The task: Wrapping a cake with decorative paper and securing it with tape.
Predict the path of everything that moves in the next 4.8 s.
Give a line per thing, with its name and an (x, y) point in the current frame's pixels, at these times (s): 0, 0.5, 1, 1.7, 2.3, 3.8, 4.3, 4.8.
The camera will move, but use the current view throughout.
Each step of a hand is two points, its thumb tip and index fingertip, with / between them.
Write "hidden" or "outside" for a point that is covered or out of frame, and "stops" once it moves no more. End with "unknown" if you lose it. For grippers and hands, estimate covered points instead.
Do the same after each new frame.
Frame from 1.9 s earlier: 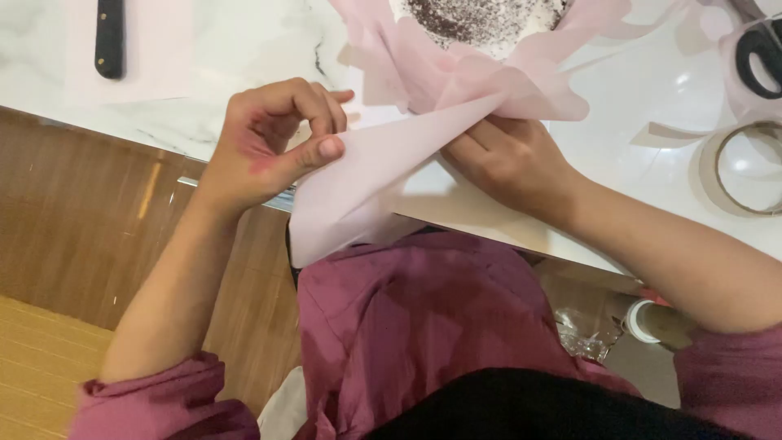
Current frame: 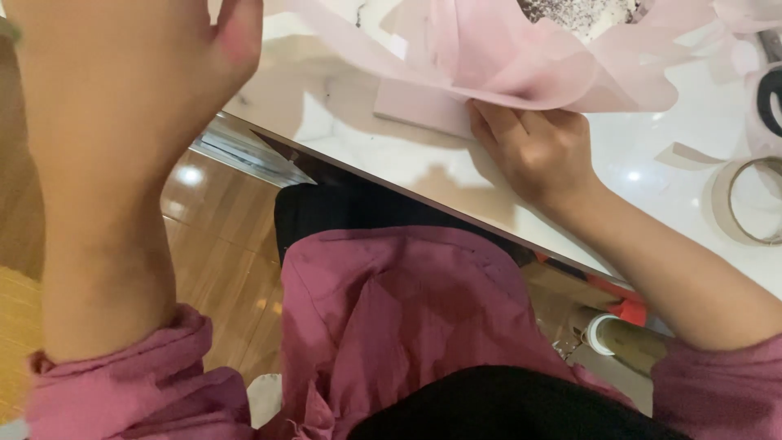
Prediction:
round frosted cake in pink ruffles on a white board: (579, 12) (579, 12) (579, 12) (579, 12) (579, 12) (496, 34) (497, 24) (497, 24)
scalloped pink paper strip: (391, 61) (338, 128) (345, 133) (385, 126) (410, 138) (481, 222) (471, 200) (400, 161)
right hand: (482, 99)/(480, 93) (480, 108)/(478, 102) (484, 100)/(480, 88) (490, 115)/(479, 84) (490, 149)/(471, 126) (533, 182)/(551, 185) (532, 172)/(547, 177) (491, 134)/(487, 119)

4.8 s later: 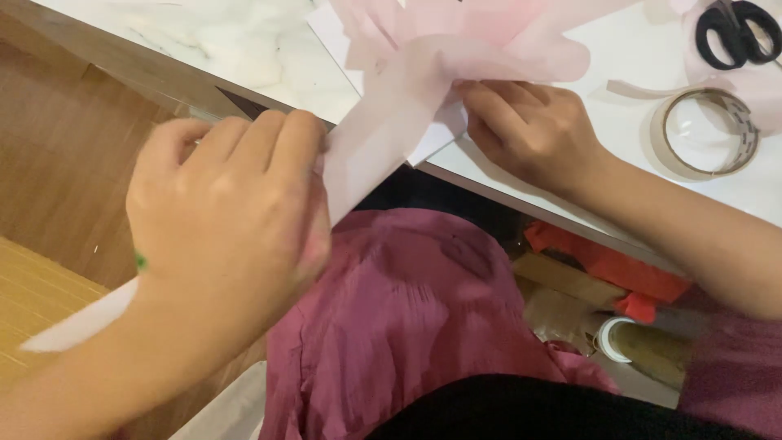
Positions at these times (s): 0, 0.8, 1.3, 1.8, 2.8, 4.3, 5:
scalloped pink paper strip: (379, 134) (480, 127) (503, 92) (490, 77) (494, 106) (508, 93) (538, 94)
left hand: (294, 159)/(296, 147) (502, 201)/(480, 196) (502, 132)/(501, 148) (527, 90)/(538, 62) (500, 131)/(497, 145) (464, 57)/(485, 76) (472, 57)/(506, 61)
right hand: (475, 106)/(467, 90) (488, 80)/(487, 62) (495, 184)/(505, 121) (487, 172)/(503, 109) (489, 164)/(498, 140) (486, 135)/(477, 120) (487, 143)/(477, 120)

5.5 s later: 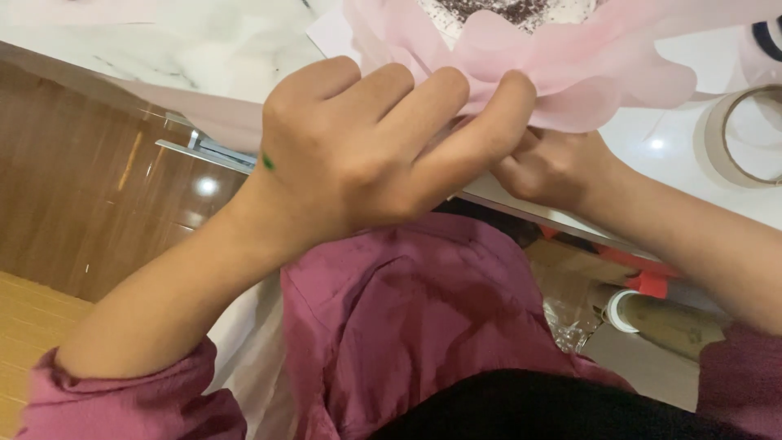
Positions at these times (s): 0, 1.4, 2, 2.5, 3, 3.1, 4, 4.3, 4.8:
scalloped pink paper strip: (550, 92) (552, 87) (559, 99) (556, 106) (524, 85) (471, 162) (518, 121) (516, 117) (514, 133)
left hand: (474, 77)/(509, 68) (478, 161)/(482, 131) (486, 90)/(487, 117) (515, 116)/(517, 88) (492, 102)/(511, 102) (441, 112)/(417, 101) (430, 117)/(404, 97) (429, 118)/(410, 102) (424, 140)/(409, 58)
right hand: (481, 129)/(478, 113) (479, 131)/(483, 106) (484, 147)/(457, 192) (497, 157)/(491, 150) (498, 171)/(500, 121) (502, 173)/(504, 115) (495, 118)/(494, 103) (496, 122)/(493, 105) (508, 136)/(521, 103)

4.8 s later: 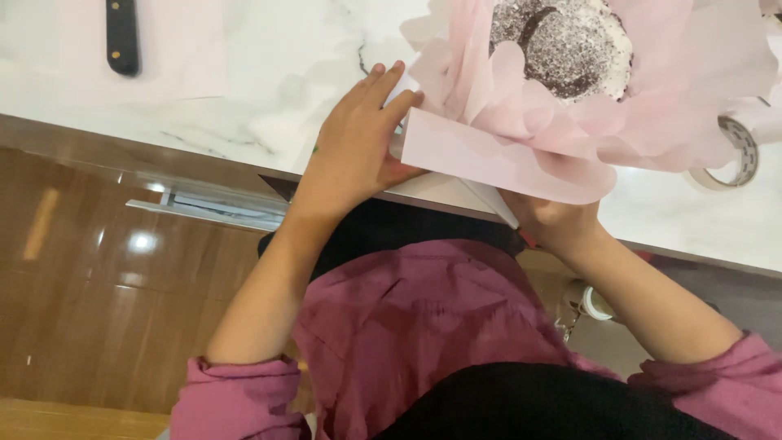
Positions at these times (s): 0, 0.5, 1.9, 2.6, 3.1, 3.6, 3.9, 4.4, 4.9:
round frosted cake in pink ruffles on a white board: (562, 49) (550, 31) (466, 59) stops
scalloped pink paper strip: (507, 159) (527, 185) (481, 161) (508, 172) (486, 175) (516, 157) (525, 156) (533, 146) (552, 160)
left hand: (425, 164)/(417, 94) (432, 203)/(408, 137) (455, 195)/(433, 199) (505, 220)/(500, 195) (465, 190)/(471, 187) (472, 166)/(527, 182) (477, 157)/(537, 165) (507, 174)/(554, 164) (525, 199)/(522, 232)
right hand: (500, 161)/(516, 135) (515, 157)/(537, 142) (514, 185)/(539, 162) (530, 179)/(528, 133) (525, 177)/(536, 172) (523, 182)/(537, 191) (521, 191)/(538, 199) (502, 188)/(506, 199) (487, 196)/(499, 191)

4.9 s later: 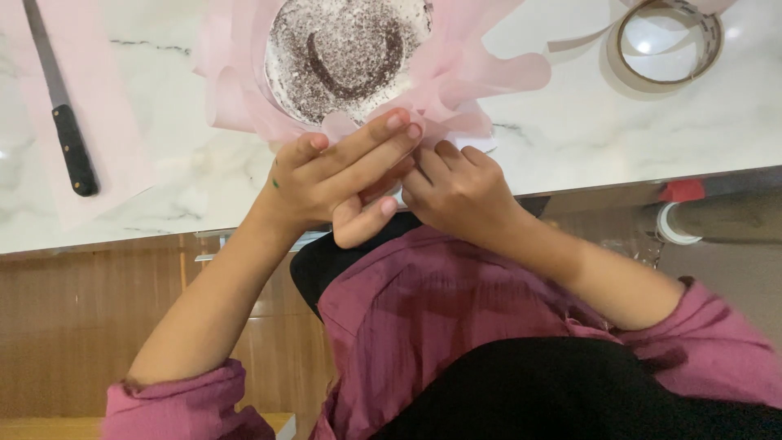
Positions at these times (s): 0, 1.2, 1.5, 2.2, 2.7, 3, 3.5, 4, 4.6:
round frosted cake in pink ruffles on a white board: (348, 51) (348, 51) (348, 51) (348, 51) (378, 68) (382, 81) (345, 109) (280, 135) (280, 135)
scalloped pink paper strip: (434, 112) (453, 115) (447, 118) (418, 149) (432, 160) (447, 166) (469, 146) hidden hidden
long knife with black handle: (60, 100) (60, 100) (60, 100) (60, 100) (60, 100) (60, 100) (60, 100) (60, 100) (64, 148)
long translucent pink paper strip: (88, 100) (88, 100) (88, 100) (88, 100) (88, 100) (88, 100) (88, 100) (88, 100) (115, 167)
left hand: (404, 166)/(394, 201) (414, 130)/(442, 134) (406, 137)/(447, 130) (331, 214)/(321, 171) (348, 229)/(341, 199) (357, 239)/(359, 222) (430, 255)/(430, 249) (125, 200)/(96, 197) (88, 181)/(100, 184)
right hand: (404, 171)/(410, 162) (420, 148)/(425, 156) (420, 150)/(426, 157) (446, 203)/(450, 190) (492, 171)/(516, 153) (508, 163)/(530, 137) (501, 107)/(496, 75) (538, 174)/(549, 168) (168, 238)/(145, 207)

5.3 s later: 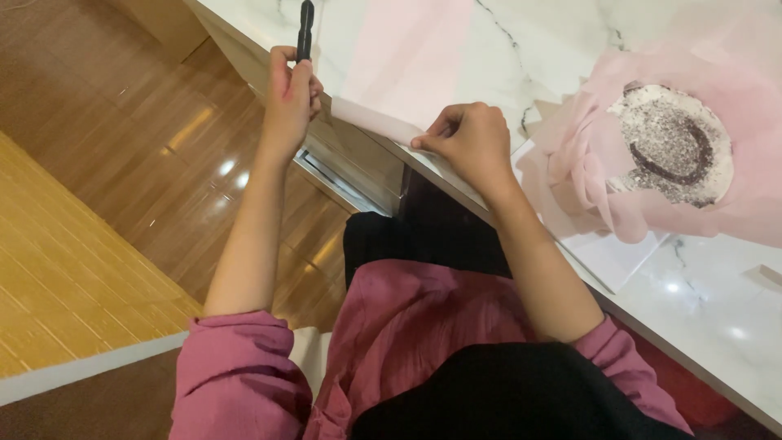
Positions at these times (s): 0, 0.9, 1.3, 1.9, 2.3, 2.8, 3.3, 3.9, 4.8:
long knife with black handle: (307, 10) (332, 84) (338, 87) (341, 91) (295, 92) outside (377, 1) (429, 10) (429, 10)
long translucent pink paper strip: (401, 67) (404, 81) (408, 89) (413, 80) (404, 62) (404, 52) outside (610, 358) (553, 291)
stack of pink paper strips: (401, 67) (402, 81) (407, 89) (414, 79) (384, 93) (386, 118) (451, 34) stops
left hand: (309, 64)/(310, 62) (409, 139)/(372, 142) (418, 153)/(379, 138) (418, 161)/(376, 148) (376, 149)/(343, 135) (359, 65)/(358, 76) (403, 75)/(360, 56) (347, 84)/(381, 65) (560, 277)/(549, 288)
right hand: (414, 146)/(431, 142) (424, 167)/(425, 158) (422, 174)/(423, 161) (422, 174)/(424, 159) (415, 152)/(418, 149) (458, 97)/(454, 98) (456, 138)/(465, 110) outside (630, 311)/(629, 301)

